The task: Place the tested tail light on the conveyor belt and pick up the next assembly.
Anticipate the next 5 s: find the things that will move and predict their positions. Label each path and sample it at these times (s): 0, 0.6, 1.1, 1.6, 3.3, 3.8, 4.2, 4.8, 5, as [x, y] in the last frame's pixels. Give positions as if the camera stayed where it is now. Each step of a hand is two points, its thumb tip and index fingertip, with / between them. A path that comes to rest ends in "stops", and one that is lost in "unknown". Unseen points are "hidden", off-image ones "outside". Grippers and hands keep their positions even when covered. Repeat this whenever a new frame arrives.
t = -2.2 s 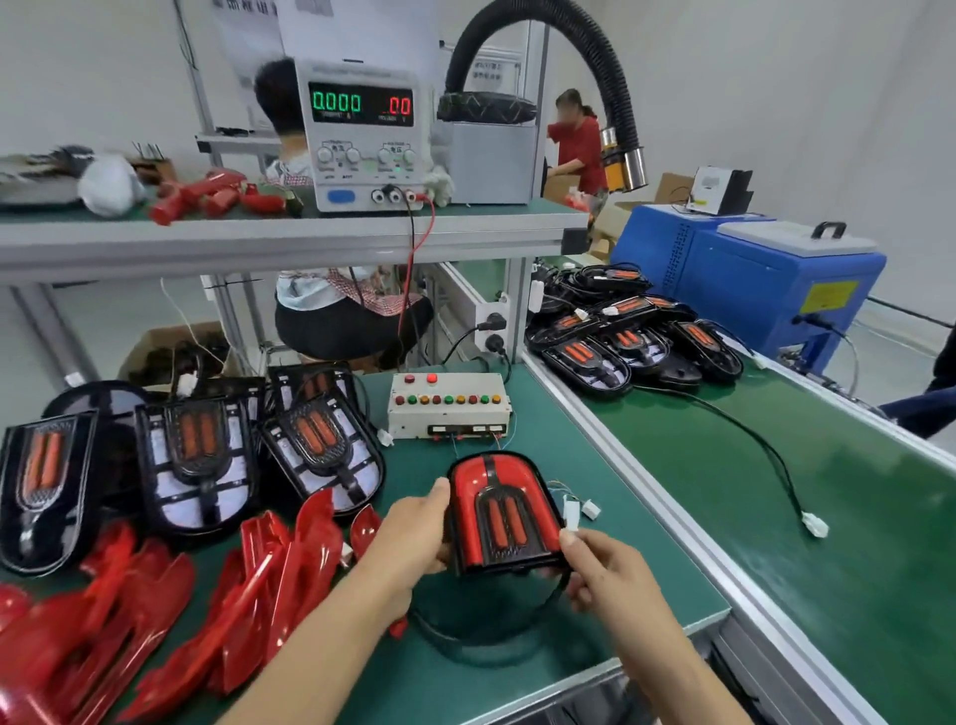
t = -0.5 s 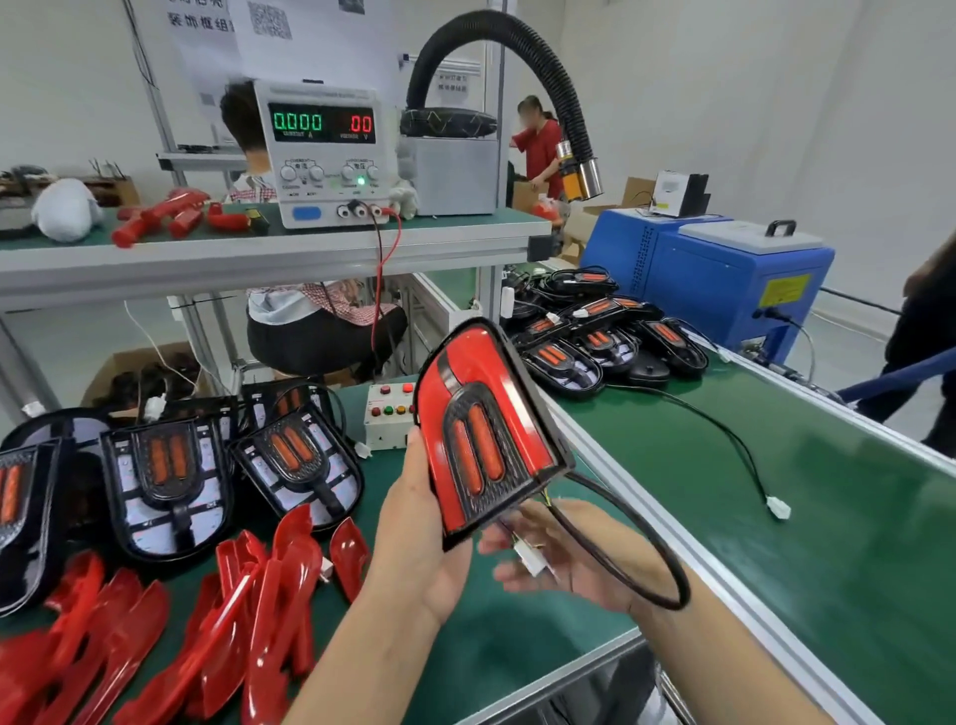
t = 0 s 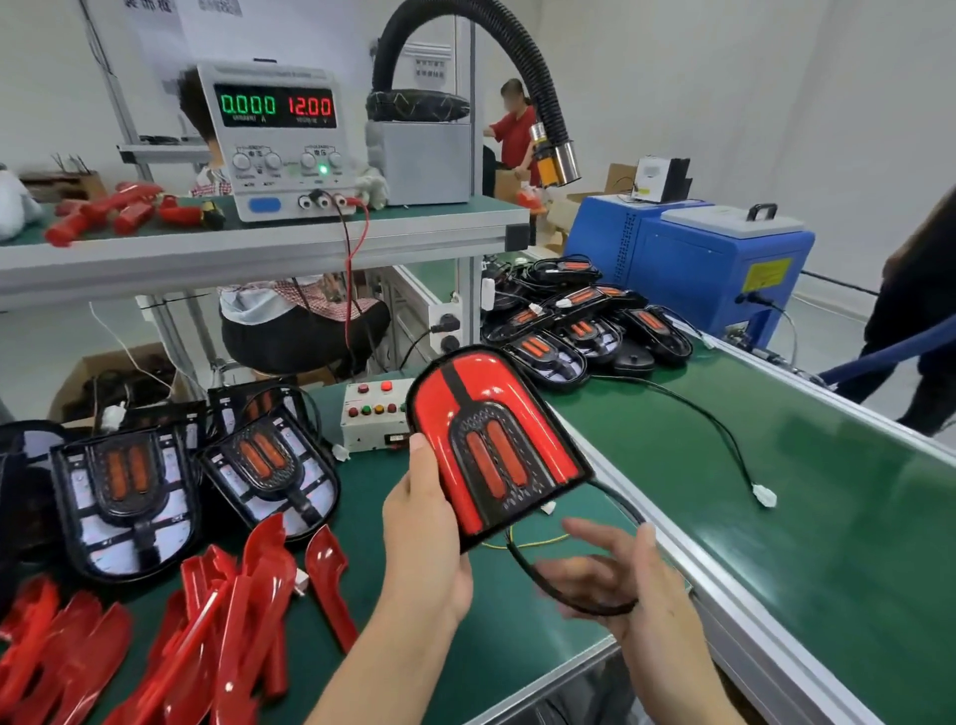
red and black tail light: [493, 445] [650, 474] [750, 440] [721, 434] hidden hidden hidden [690, 492] [690, 492]
black tail light housing with orange strips: [270, 471] [270, 471] [270, 471] [270, 471] [270, 471] [272, 472] [281, 472] [305, 335] [305, 300]
left hand: [424, 435]/[470, 443] [590, 445]/[597, 478] [615, 482]/[608, 490] [649, 449]/[656, 458] unknown
right hand: [641, 520]/[559, 523] [678, 495]/[631, 489] [771, 462]/[739, 464] [753, 448]/[726, 462] unknown

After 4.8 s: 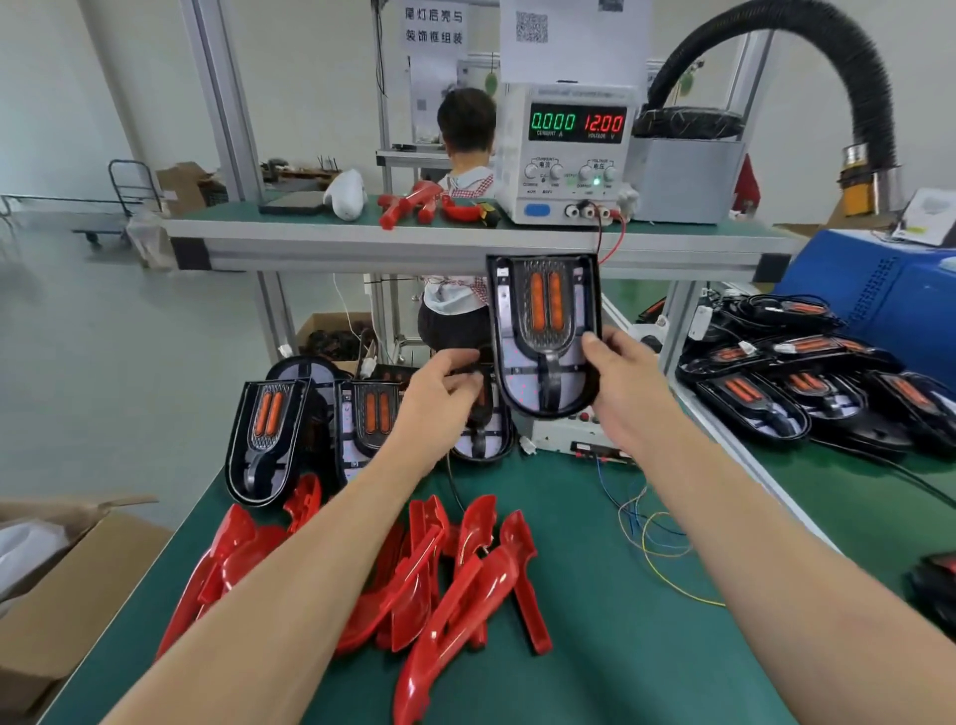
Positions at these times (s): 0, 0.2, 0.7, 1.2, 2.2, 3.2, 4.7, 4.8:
black tail light housing with orange strips: [545, 332] [565, 301] [640, 184] [663, 449] [673, 638] [648, 652] stops
curved red plastic lens: [471, 605] [471, 605] [471, 605] [471, 605] [471, 605] [487, 573] [632, 602] [629, 600]
left hand: [475, 376]/[479, 356] [469, 426]/[443, 408] [466, 391]/[469, 410] [541, 362]/[599, 414] [619, 565]/[598, 585] [527, 493]/[523, 453] [565, 561]/[572, 565] [581, 565]/[584, 568]
right hand: [583, 343]/[568, 342] [600, 316]/[587, 315] [692, 229]/[654, 218] [684, 505]/[659, 478] [641, 667]/[616, 712] [577, 704]/outside [694, 603]/[688, 591] [684, 604]/[680, 591]

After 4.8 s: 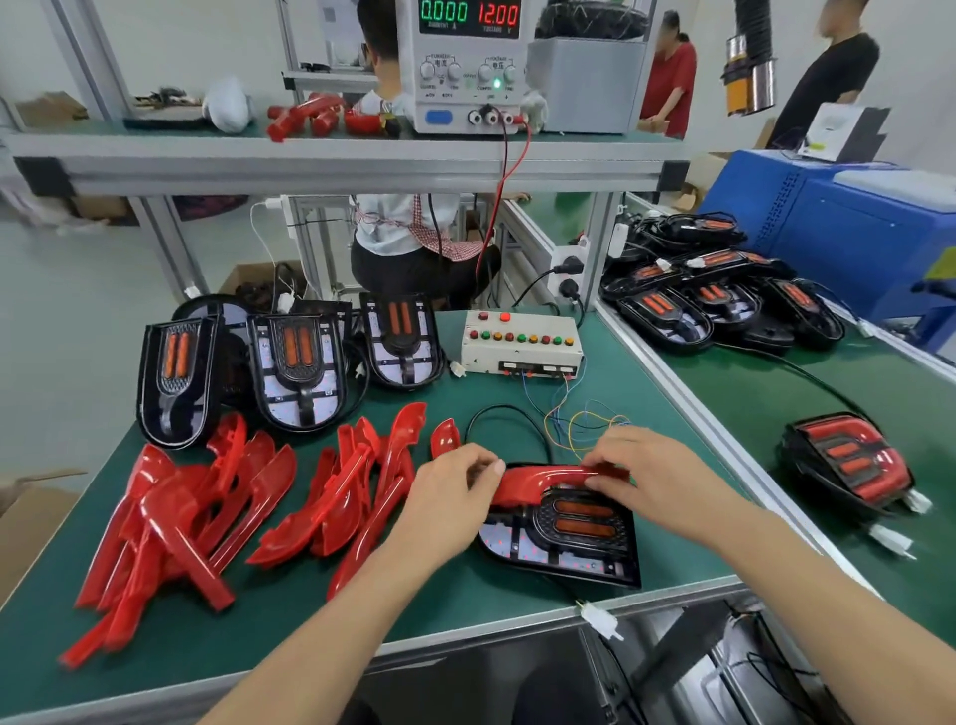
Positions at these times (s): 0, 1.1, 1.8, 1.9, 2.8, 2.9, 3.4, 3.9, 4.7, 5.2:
black tail light housing with orange strips: [560, 526] [567, 525] [564, 527] [566, 525] [555, 502] [557, 497] [557, 478] [553, 481] stops
curved red plastic lens: [538, 481] [549, 480] [545, 480] [548, 477] [546, 457] [547, 454] [544, 435] [540, 438] stops
left hand: [497, 459]/[502, 462] [522, 491]/[512, 476] [511, 462]/[495, 458] [515, 457]/[507, 470] [508, 447]/[517, 455] [510, 443]/[520, 453] [492, 418]/[525, 439] [499, 425]/[527, 440] [500, 435]/[520, 442] [505, 421]/[514, 463]
right hand: [587, 480]/[584, 471] [613, 491]/[608, 466] [610, 495]/[608, 474] [618, 491]/[613, 467] [613, 467]/[610, 453] [613, 465]/[610, 449] [616, 444]/[615, 430] [603, 454]/[602, 439] [604, 459]/[603, 448] [606, 462]/[605, 450]

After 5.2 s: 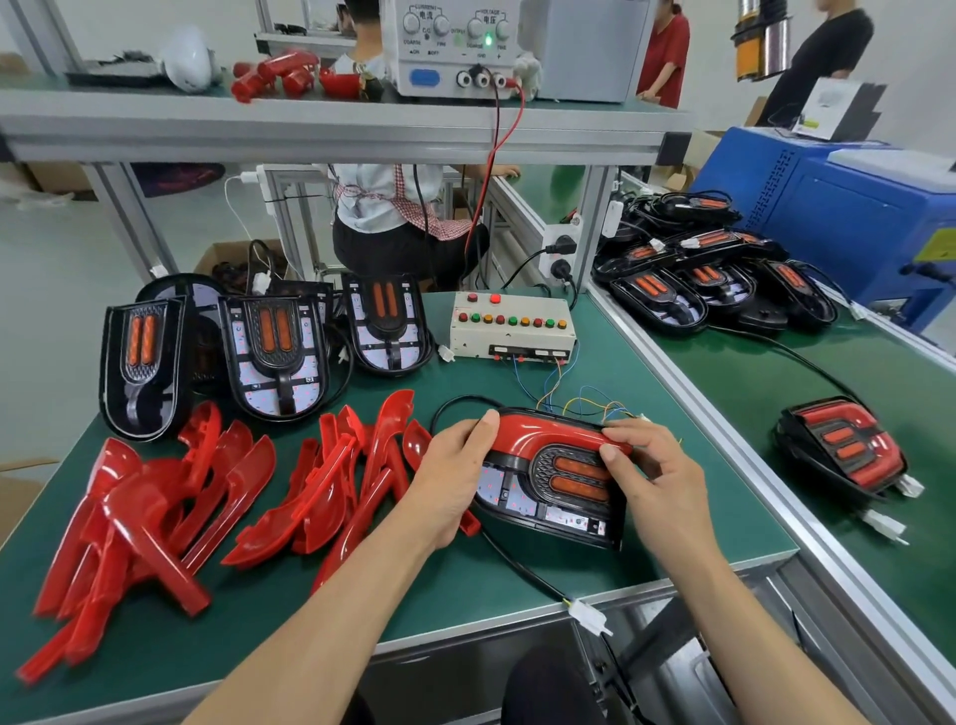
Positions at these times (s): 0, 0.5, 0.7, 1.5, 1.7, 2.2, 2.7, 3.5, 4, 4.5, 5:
black tail light housing with orange strips: [548, 477] [545, 477] [541, 476] [538, 471] [538, 469] [536, 470] [536, 473] [541, 480] [536, 461] [540, 459] [547, 465]
curved red plastic lens: [539, 433] [536, 434] [533, 431] [531, 427] [531, 426] [529, 429] [526, 417] [536, 436] [539, 412] [543, 411] [559, 429]
left hand: [498, 410]/[507, 452] [494, 415]/[507, 439] [494, 409]/[505, 436] [488, 414]/[501, 434] [491, 415]/[503, 432] [485, 415]/[498, 428] [487, 406]/[504, 420] [509, 411]/[514, 408] [479, 398]/[499, 404] [478, 386]/[496, 402] [412, 481]/[402, 492]
right hand: [602, 451]/[602, 439] [594, 450]/[595, 435] [592, 446]/[593, 432] [594, 426]/[566, 429] [595, 423]/[569, 428] [587, 426]/[566, 433] [518, 419]/[533, 427] [518, 401]/[523, 433] [608, 446]/[579, 441] [596, 448]/[575, 450] [596, 468]/[587, 491]

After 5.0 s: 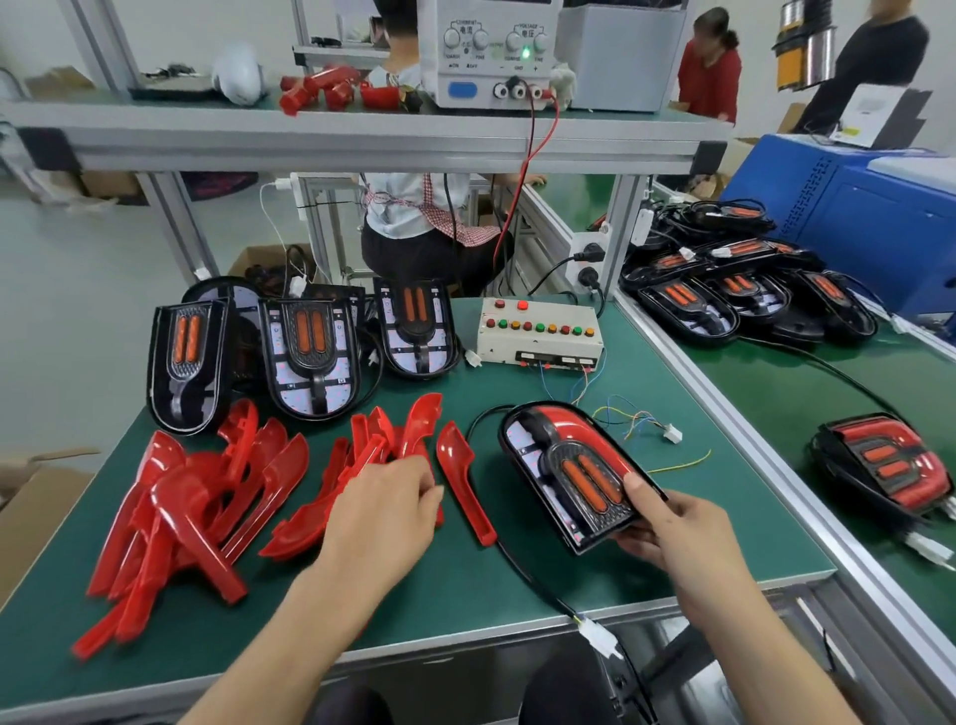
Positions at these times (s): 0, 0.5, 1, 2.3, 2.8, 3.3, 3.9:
black tail light housing with orange strips: [575, 472] [564, 493] [551, 495] stops
curved red plastic lens: [587, 437] [577, 457] [563, 456] [567, 459] stops
curved red plastic lens: hidden hidden hidden [308, 379] [500, 433] [518, 500] [523, 497]
left hand: [441, 483]/[431, 494] [452, 447]/[439, 458] [283, 461]/[256, 462] [272, 321]/[291, 362] [455, 375]/[480, 368] [504, 441]/[494, 463] [509, 431]/[507, 436]
right hand: [625, 478]/[615, 500] [610, 495]/[606, 522] [597, 493]/[605, 536] [599, 493]/[605, 530] [511, 505]/[508, 489] [521, 563]/[547, 559] [533, 548]/[551, 547]

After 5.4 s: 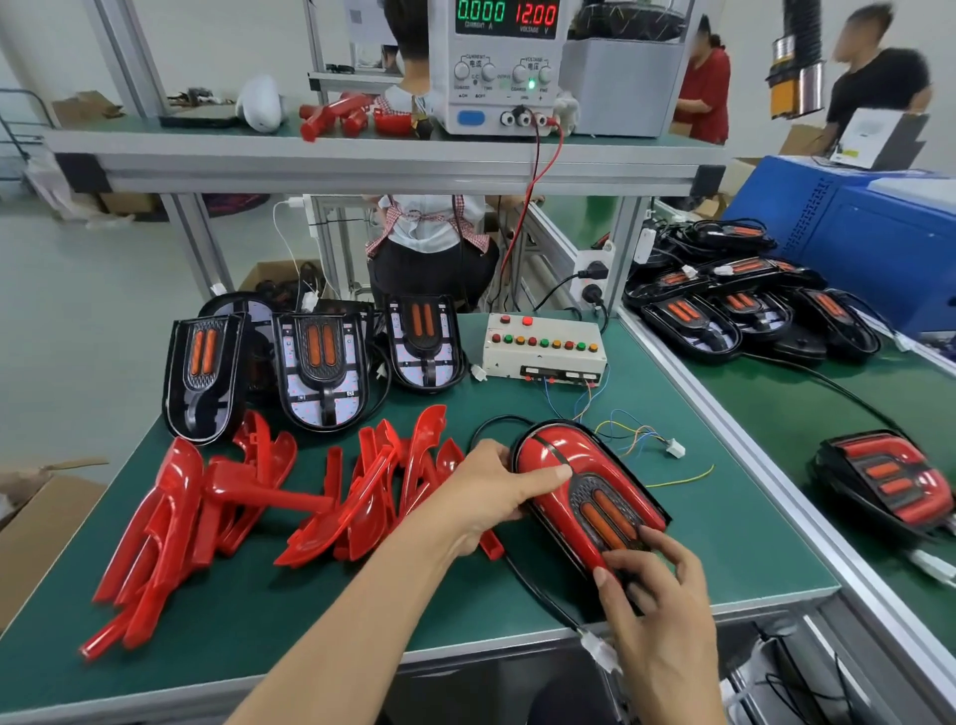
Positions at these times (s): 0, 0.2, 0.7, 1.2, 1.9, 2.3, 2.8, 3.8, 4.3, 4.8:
black tail light housing with orange strips: [589, 496] [575, 484] [541, 456] [523, 441] [528, 437] [528, 433] [515, 431] [512, 437] [521, 439] [522, 477]
curved red plastic lens: [602, 465] [585, 446] [543, 415] [523, 402] [531, 396] [535, 392] [522, 390] [521, 395] [533, 398] [543, 428]
curved red plastic lens: [556, 511] [542, 496] [514, 485] [504, 472] [512, 469] [512, 465] [501, 463] [495, 468] [501, 472] [502, 500]
left hand: [569, 470]/[532, 462] [554, 470]/[522, 453] [495, 449]/[486, 426] [480, 450]/[473, 422] [506, 458]/[448, 384] [507, 458]/[453, 380] [484, 427]/[481, 407] [464, 416]/[472, 404] [471, 417]/[481, 407] [490, 421]/[495, 401]
right hand: [592, 581]/[596, 569] [594, 565]/[594, 553] [581, 515]/[620, 464] [584, 490]/[560, 474] [591, 489]/[562, 473] [592, 488]/[565, 467] [575, 487]/[551, 466] [562, 487]/[537, 469] [572, 496]/[545, 482] [547, 411]/[573, 369]

